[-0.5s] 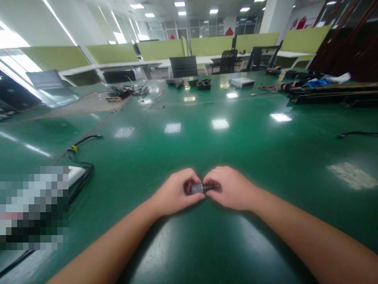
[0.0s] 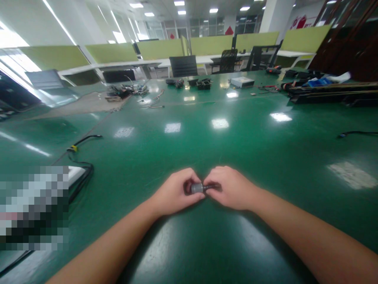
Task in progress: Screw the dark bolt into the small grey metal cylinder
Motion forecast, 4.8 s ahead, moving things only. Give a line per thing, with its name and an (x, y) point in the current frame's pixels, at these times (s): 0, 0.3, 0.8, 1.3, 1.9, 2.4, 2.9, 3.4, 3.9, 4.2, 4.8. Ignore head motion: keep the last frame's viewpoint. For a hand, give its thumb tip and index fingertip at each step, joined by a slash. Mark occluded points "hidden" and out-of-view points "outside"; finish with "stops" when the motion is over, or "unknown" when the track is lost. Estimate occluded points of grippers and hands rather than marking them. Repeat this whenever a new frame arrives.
dark bolt: (211, 186) (211, 186) (212, 186) (213, 186) (217, 185) (223, 183) (228, 182) (224, 184) (212, 186) stops
right hand: (208, 192)/(206, 190) (208, 192)/(205, 189) (208, 192)/(207, 190) (210, 191)/(209, 190) (216, 191)/(212, 188) (222, 190)/(217, 188) (231, 186)/(226, 186) (220, 190)/(216, 188) (208, 193)/(205, 188) stops

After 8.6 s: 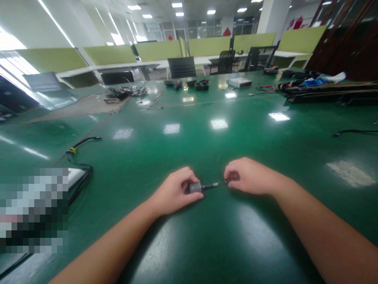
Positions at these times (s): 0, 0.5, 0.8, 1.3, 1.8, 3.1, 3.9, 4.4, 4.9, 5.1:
dark bolt: (230, 180) (225, 181) (209, 186) (210, 186) (209, 187) (213, 187) (218, 186) (221, 185) (230, 182) (231, 181)
right hand: (230, 184)/(226, 183) (223, 188)/(220, 186) (206, 190)/(204, 188) (207, 192)/(204, 189) (207, 193)/(204, 191) (211, 191)/(209, 191) (217, 192)/(215, 190) (221, 191)/(218, 190) (231, 188)/(227, 187) (233, 186)/(229, 185)

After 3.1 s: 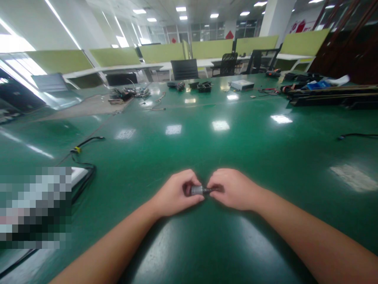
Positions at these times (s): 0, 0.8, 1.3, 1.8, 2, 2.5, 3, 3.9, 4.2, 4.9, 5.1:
dark bolt: (214, 189) (219, 188) (223, 187) (232, 185) (233, 183) (228, 186) (211, 189) (213, 188) stops
right hand: (213, 193)/(210, 193) (219, 194)/(216, 192) (222, 193)/(220, 192) (232, 190)/(228, 190) (235, 189)/(230, 187) (229, 191)/(225, 190) (208, 195)/(206, 191) (209, 192)/(207, 191) (209, 193)/(207, 191) (212, 193)/(210, 192) (213, 193)/(211, 192)

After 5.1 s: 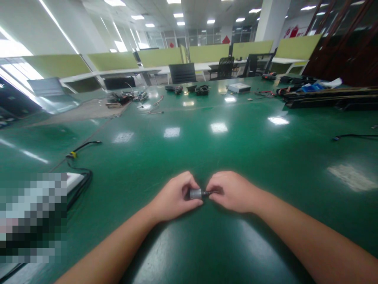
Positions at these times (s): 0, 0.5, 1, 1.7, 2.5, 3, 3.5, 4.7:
dark bolt: (214, 192) (216, 191) (220, 189) (229, 186) (210, 189) (210, 191) (210, 190) (214, 191)
right hand: (212, 196)/(210, 196) (215, 195)/(213, 194) (219, 195)/(217, 194) (230, 190)/(226, 189) (203, 195)/(203, 193) (207, 196)/(205, 194) (207, 196)/(205, 195) (213, 197)/(210, 195)

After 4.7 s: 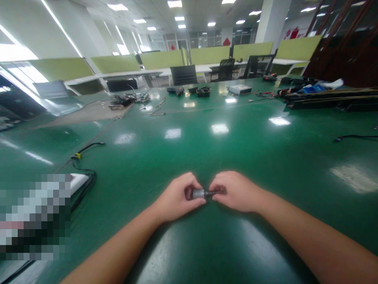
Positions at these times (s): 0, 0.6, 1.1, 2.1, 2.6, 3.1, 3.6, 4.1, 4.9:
dark bolt: (217, 192) (222, 191) (226, 190) (213, 192) (213, 192) (213, 192) (214, 193) (217, 192) (223, 190)
right hand: (215, 197)/(212, 196) (220, 197)/(217, 195) (228, 196)/(223, 194) (209, 199)/(207, 196) (210, 197)/(208, 196) (210, 197)/(208, 196) (212, 197)/(210, 196) (215, 197)/(212, 194) (222, 196)/(219, 194)

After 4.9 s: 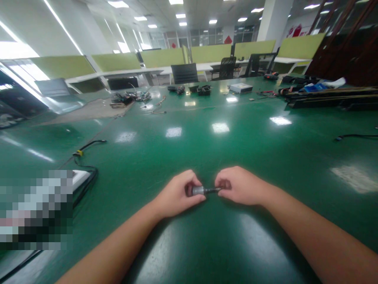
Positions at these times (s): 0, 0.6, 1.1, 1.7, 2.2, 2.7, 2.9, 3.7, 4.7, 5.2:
dark bolt: (222, 187) (229, 185) (226, 185) (212, 188) (213, 190) (213, 190) (215, 190) (219, 189) (225, 188) (230, 185)
right hand: (221, 193)/(218, 191) (230, 190)/(226, 188) (224, 191)/(222, 189) (208, 194)/(207, 192) (209, 195)/(207, 194) (210, 196)/(208, 194) (211, 196)/(210, 194) (216, 195)/(215, 193) (225, 194)/(222, 192) (230, 192)/(227, 190)

